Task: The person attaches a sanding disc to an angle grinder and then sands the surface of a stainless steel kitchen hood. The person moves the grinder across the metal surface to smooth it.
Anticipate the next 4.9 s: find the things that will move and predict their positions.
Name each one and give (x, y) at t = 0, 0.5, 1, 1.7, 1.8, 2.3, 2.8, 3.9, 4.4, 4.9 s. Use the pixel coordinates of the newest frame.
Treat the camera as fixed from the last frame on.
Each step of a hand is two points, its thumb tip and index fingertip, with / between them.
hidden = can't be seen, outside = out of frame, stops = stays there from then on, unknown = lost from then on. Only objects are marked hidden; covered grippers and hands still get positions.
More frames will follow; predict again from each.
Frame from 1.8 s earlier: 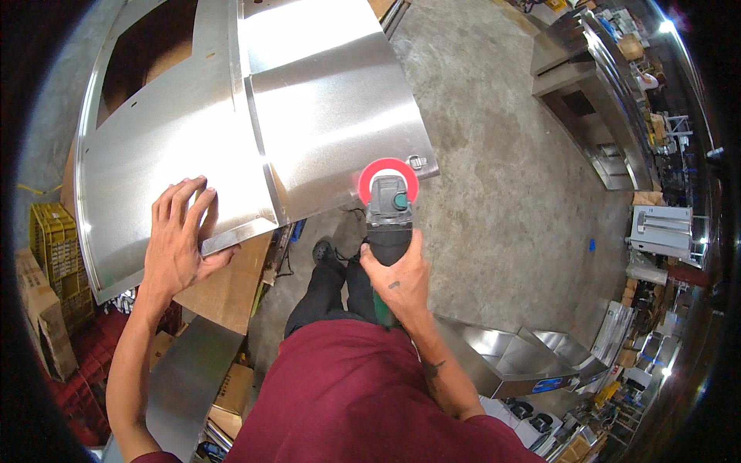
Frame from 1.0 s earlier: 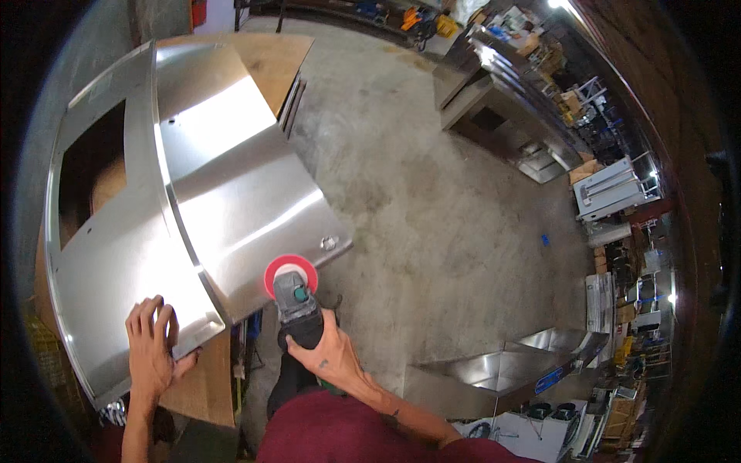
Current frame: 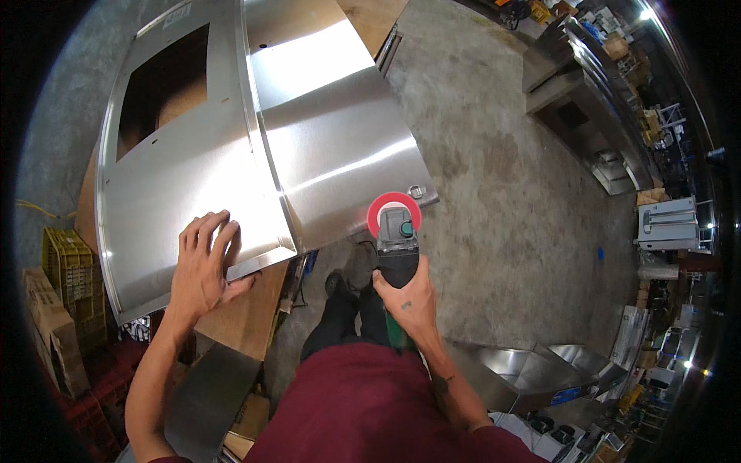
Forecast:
angle grinder with red sanding disc: (397, 260) (384, 264) (379, 266) (388, 263) (377, 267) (375, 269) (367, 271) (352, 279) (336, 284) (378, 267)
right hand: (378, 274)/(403, 264) (365, 280)/(393, 266) (360, 282)/(388, 264) (366, 279)/(395, 263) (357, 284)/(387, 266) (354, 286)/(387, 266) (349, 290)/(380, 269) (334, 297)/(367, 272) (321, 302)/(356, 275) (359, 281)/(392, 263)

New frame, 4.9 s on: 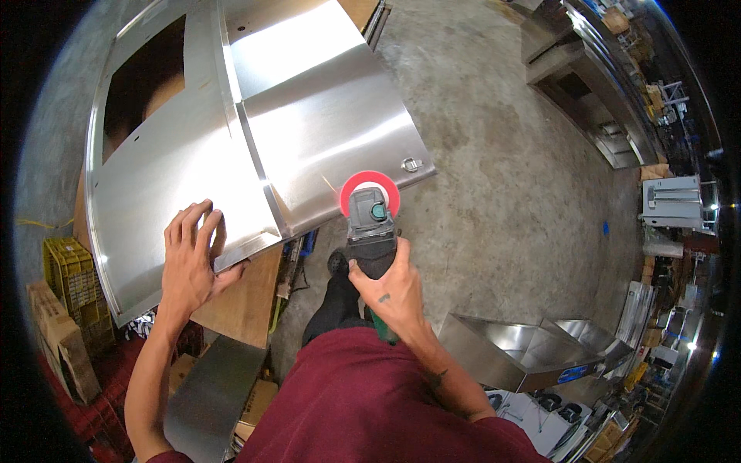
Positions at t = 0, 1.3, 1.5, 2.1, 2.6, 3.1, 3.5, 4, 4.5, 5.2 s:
angle grinder with red sanding disc: (373, 248) (441, 211) (450, 207) (487, 238) (500, 239) (490, 152) (405, 157) (358, 241) (349, 251) (345, 251)
left hand: (237, 265)/(214, 213) (230, 269)/(207, 219) (231, 271)/(208, 220) (360, 238)/(341, 193) (345, 256)/(336, 232) (280, 266)/(254, 252) (474, 222)/(414, 219) (431, 297)/(375, 269) (419, 309)/(378, 280) (413, 308)/(386, 289)
right hand: (354, 264)/(387, 243) (423, 220)/(446, 215) (435, 215)/(456, 213) (470, 241)/(487, 243) (480, 245)/(496, 237) (470, 167)/(479, 153) (394, 186)/(394, 163) (347, 265)/(343, 251) (334, 273)/(339, 254) (330, 273)/(337, 254)

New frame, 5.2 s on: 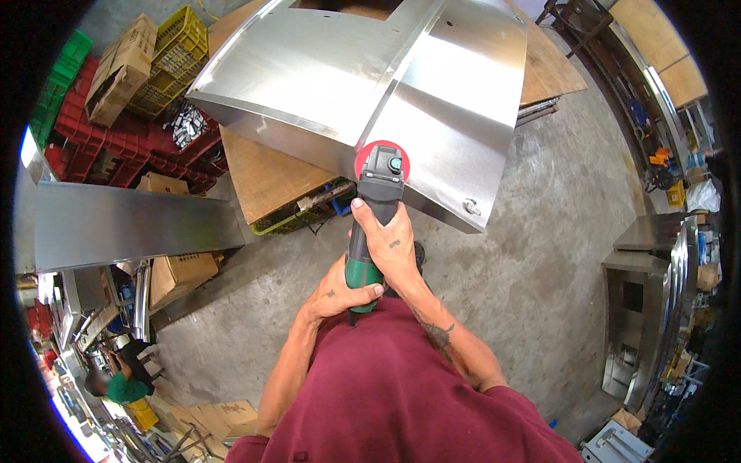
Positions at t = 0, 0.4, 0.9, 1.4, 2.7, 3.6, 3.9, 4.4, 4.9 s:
left hand: (379, 289)/(375, 262) (380, 288)/(375, 261) (378, 294)/(372, 260) (379, 297)/(374, 258) (382, 295)/(373, 241) (419, 275)/(415, 272) (420, 273)/(419, 267) stops
right hand: (356, 203)/(370, 204) (356, 204)/(370, 205) (353, 206)/(369, 204) (355, 206)/(372, 205) (355, 204)/(371, 198) (362, 235)/(382, 213) (362, 233)/(387, 212) stops

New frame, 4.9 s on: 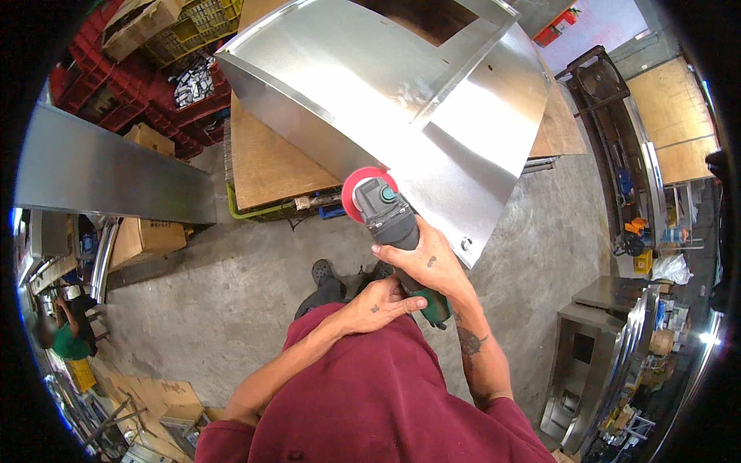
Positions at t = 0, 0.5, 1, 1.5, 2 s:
angle grinder with red sanding disc: (397, 234) (396, 232) (398, 233) (396, 252) (480, 297)
left hand: (426, 300)/(418, 291) (424, 298)/(413, 293) (430, 300)/(420, 293) (412, 321)/(414, 305) (388, 168)/(379, 140)
right hand: (378, 249)/(399, 232) (376, 249)/(398, 230) (379, 250)/(401, 228) (380, 272)/(397, 248) (461, 309)/(470, 299)

